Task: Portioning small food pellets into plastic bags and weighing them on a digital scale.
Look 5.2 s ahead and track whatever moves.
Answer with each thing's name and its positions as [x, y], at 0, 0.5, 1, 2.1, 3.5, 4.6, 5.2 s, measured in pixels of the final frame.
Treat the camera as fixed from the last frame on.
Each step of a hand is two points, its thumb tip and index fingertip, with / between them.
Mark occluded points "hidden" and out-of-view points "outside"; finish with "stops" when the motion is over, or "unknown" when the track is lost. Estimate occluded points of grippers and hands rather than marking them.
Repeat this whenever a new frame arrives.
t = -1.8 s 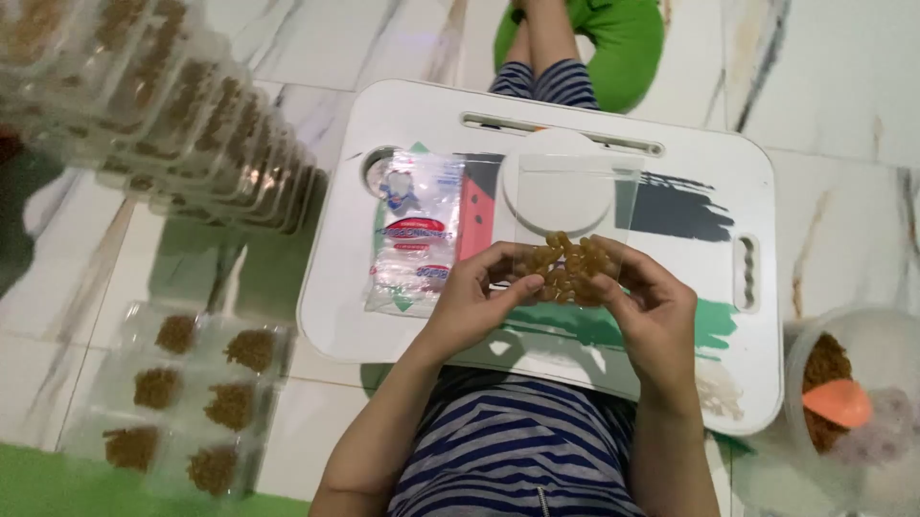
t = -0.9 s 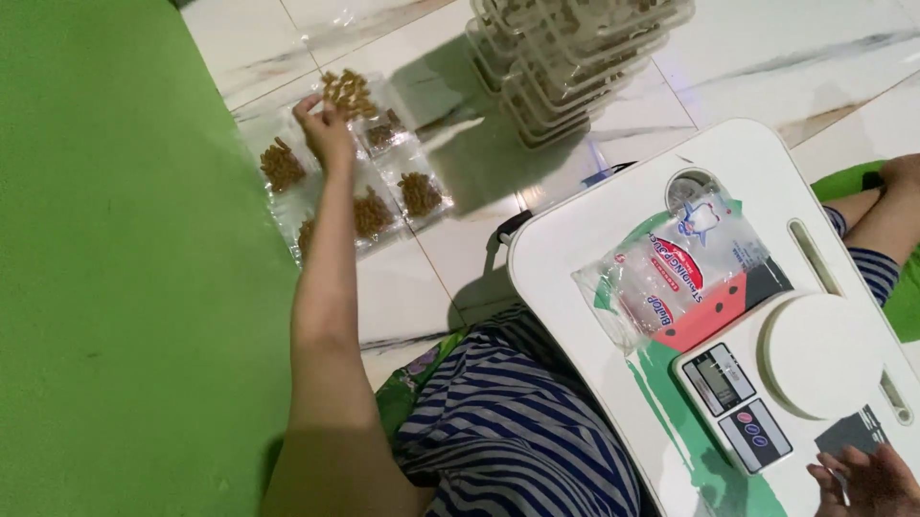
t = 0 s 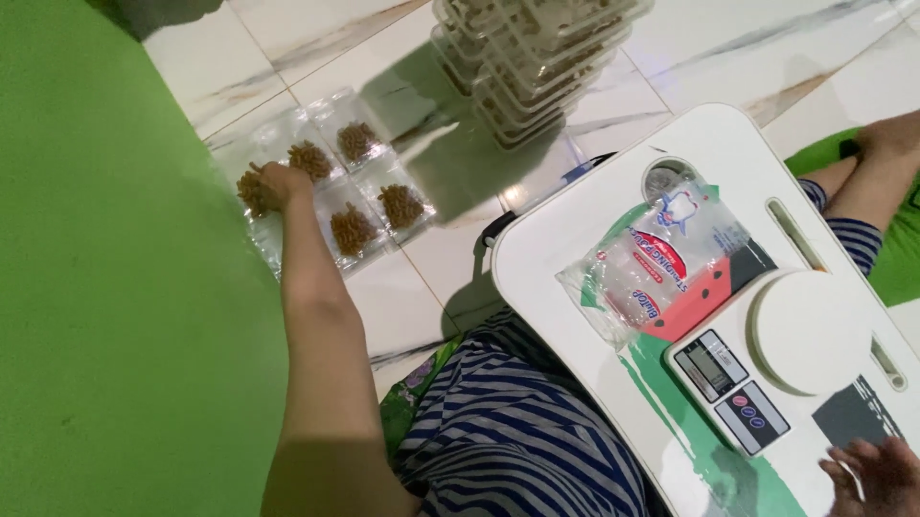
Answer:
clear plastic bag: hidden hidden hidden [893, 418] [829, 402] outside [872, 463]
left hand: [290, 178]/[291, 178] [428, 95]/[410, 83] [610, 298]/[649, 245] [784, 505]/[797, 457] [821, 497]/[807, 490] outside [850, 420]/[869, 411]
right hand: [832, 470]/[892, 437] [591, 371]/[603, 339] [639, 328]/[679, 281] [818, 468]/[828, 484] [836, 495]/[849, 494] [863, 507]/[893, 464] outside/[863, 481]

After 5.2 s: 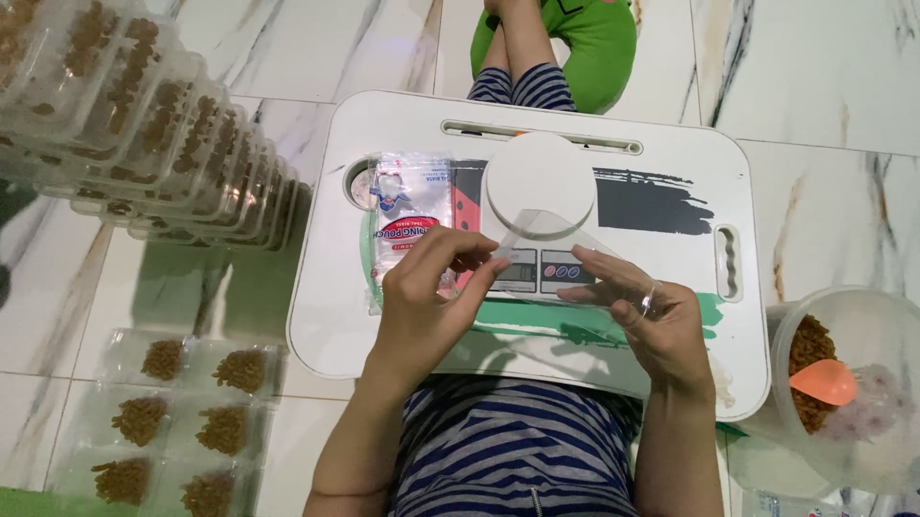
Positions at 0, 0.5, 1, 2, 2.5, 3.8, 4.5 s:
clear plastic bag: [553, 266] [551, 273] [544, 285] [540, 297] [555, 262] [507, 288] [507, 294]
orange plastic scoop: [825, 382] [825, 382] [825, 382] [825, 382] [825, 382] [845, 381] [877, 412]
left hand: [504, 260]/[494, 250] [485, 257]/[478, 254] [485, 254]/[467, 243] [465, 236]/[462, 224] [472, 256]/[470, 255] [531, 308]/[512, 254] [530, 315]/[508, 255]
right hand: [611, 309]/[588, 267] [596, 316]/[583, 268] [581, 324]/[567, 278] [582, 326]/[572, 269] [599, 308]/[583, 255] [783, 368]/[790, 366] [857, 436]/[857, 431]

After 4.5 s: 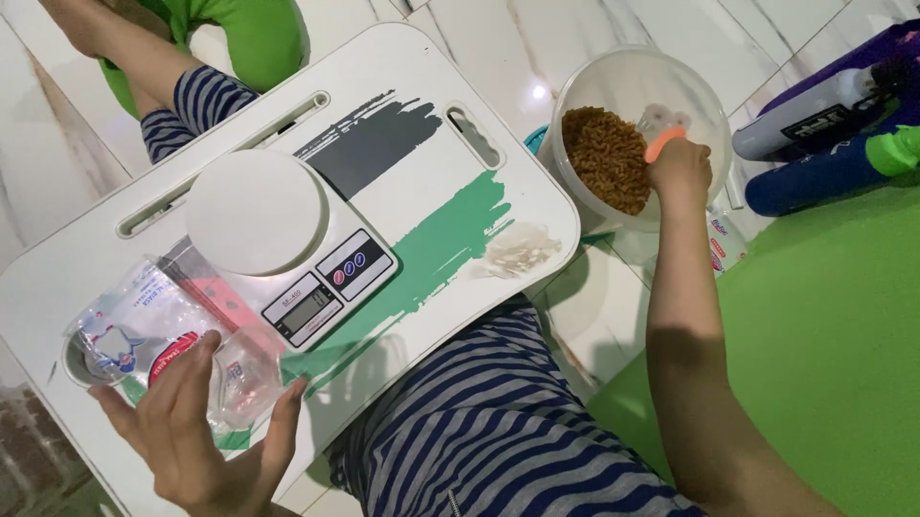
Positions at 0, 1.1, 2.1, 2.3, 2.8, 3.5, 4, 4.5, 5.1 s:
clear plastic bag: [247, 381] [272, 374] [375, 290] [374, 288] [313, 314] [313, 325] [360, 287] [358, 276] [267, 209]
orange plastic scoop: [666, 144] [600, 124] [364, 253] [410, 211] [626, 123] [609, 135] [517, 153] [345, 232] [420, 192]
left hand: [299, 367]/[204, 354] [317, 372]/[237, 343] [398, 291]/[326, 257] [402, 290]/[331, 251] [336, 336]/[285, 275] [335, 353]/[278, 290] [398, 303]/[320, 251] [391, 282]/[304, 238] [349, 245]/[325, 159]
right hand: [667, 173]/[665, 168] [628, 158]/[619, 147] [472, 267]/[448, 220] [519, 234]/[499, 191] [667, 170]/[657, 177] [647, 162]/[643, 169] [608, 166]/[585, 155] [473, 240]/[441, 201] [524, 208]/[498, 182]

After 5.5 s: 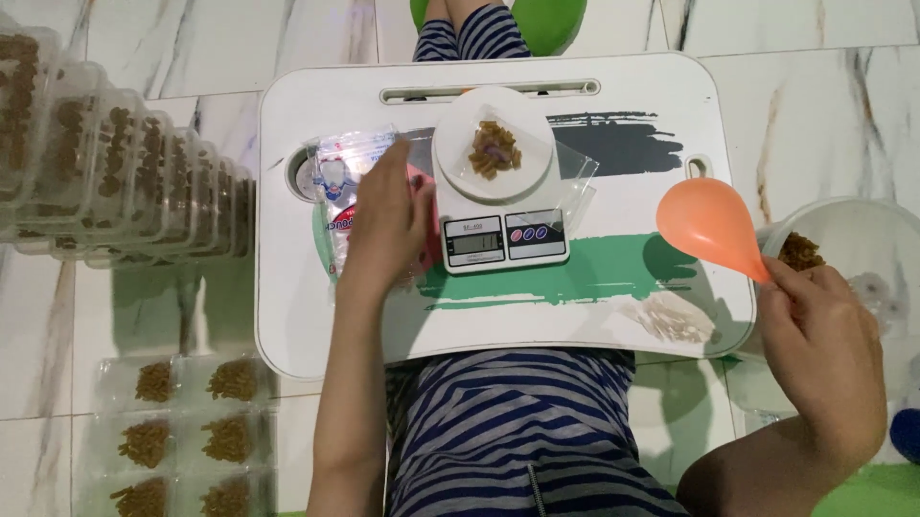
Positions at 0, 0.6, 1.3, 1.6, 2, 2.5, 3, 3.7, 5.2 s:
clear plastic bag: [506, 154] [506, 154] [506, 154] [506, 154] [509, 156] [547, 283] [512, 241] [508, 238] [510, 233]
orange plastic scoop: [709, 224] [699, 222] [858, 269] [813, 291] stops
left hand: [428, 185]/[409, 142] [402, 212]/[380, 176] [407, 215]/[388, 181] [415, 217]/[388, 183] [387, 212]/[381, 195] [541, 360]/[530, 257] [523, 300]/[502, 254] [503, 273]/[494, 266] [506, 279]/[494, 253]
right hand: [781, 292]/[753, 260] [770, 290]/[740, 255] [859, 310]/[835, 307] [836, 288]/[834, 283] [570, 190]/[584, 188] [598, 260]/[606, 252] [527, 273]/[524, 252] [512, 285]/[516, 263] [524, 259]/[540, 212]

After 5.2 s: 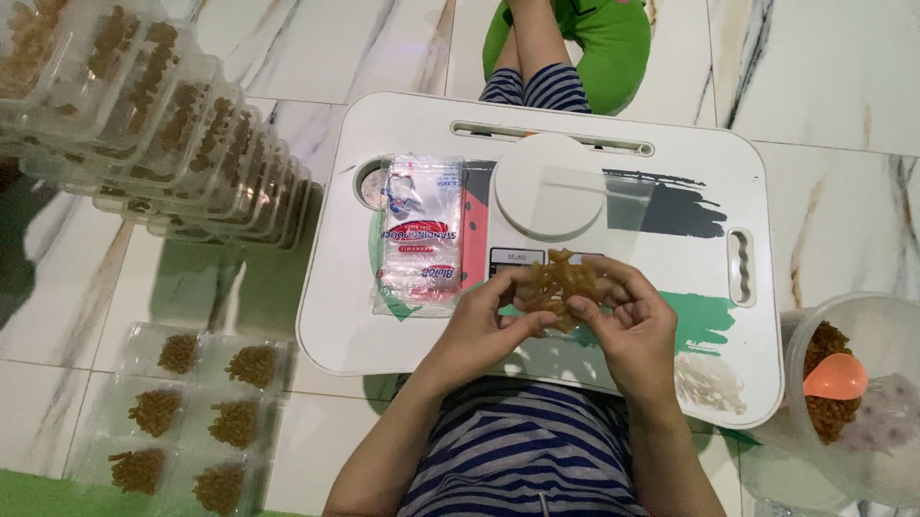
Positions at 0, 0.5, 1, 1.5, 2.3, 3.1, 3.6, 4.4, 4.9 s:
clear plastic bag: [561, 269] [556, 262] [554, 262] [436, 228] [242, 371] [248, 369] stops
empty clear plastic bag: hidden hidden hidden hidden hidden hidden hidden [419, 281] [609, 210]
left hand: [551, 310]/[542, 284] [549, 321]/[533, 281] [542, 307]/[530, 280] [406, 252]/[402, 240] [239, 393]/[225, 393] [201, 335]/[165, 339] [413, 293]/[378, 224] [427, 303]/[382, 232] [493, 253]/[491, 210]
right hand: [568, 295]/[589, 255] [556, 312]/[580, 258] [556, 311]/[572, 263] [544, 298]/[536, 250] [573, 274]/[546, 244] [445, 367]/[423, 348] [441, 307]/[420, 272] [449, 322]/[448, 330] [672, 245]/[650, 251]

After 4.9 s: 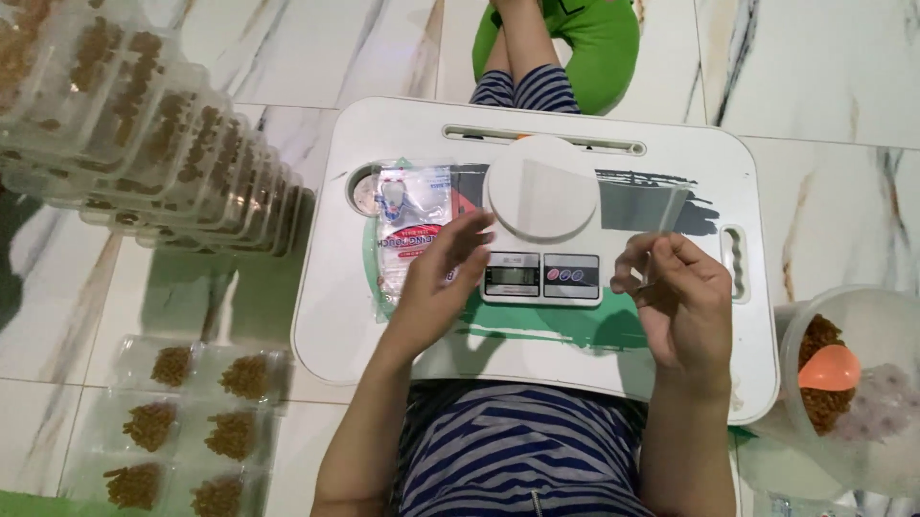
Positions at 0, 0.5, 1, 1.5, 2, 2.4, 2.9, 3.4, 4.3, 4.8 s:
empty clear plastic bag: [601, 208] [595, 234] [582, 248] [579, 251] [579, 245] [585, 256] [588, 256] [587, 253] stops
left hand: [487, 255]/[484, 212] [521, 252]/[500, 214] [582, 291]/[577, 275] [584, 298]/[581, 290] [590, 296]/[571, 286] [583, 301]/[576, 312] [576, 295]/[576, 311] [578, 285]/[583, 298] [569, 277]/[577, 286] [586, 296]/[580, 289]
right hand: [665, 242]/[643, 248] [671, 260]/[664, 252] [568, 309]/[582, 273] [582, 305]/[588, 282] [592, 287]/[585, 279] [588, 290]/[581, 290] [594, 289]/[584, 287] [591, 281]/[585, 281] [594, 271]/[598, 266] [595, 282]/[583, 237]

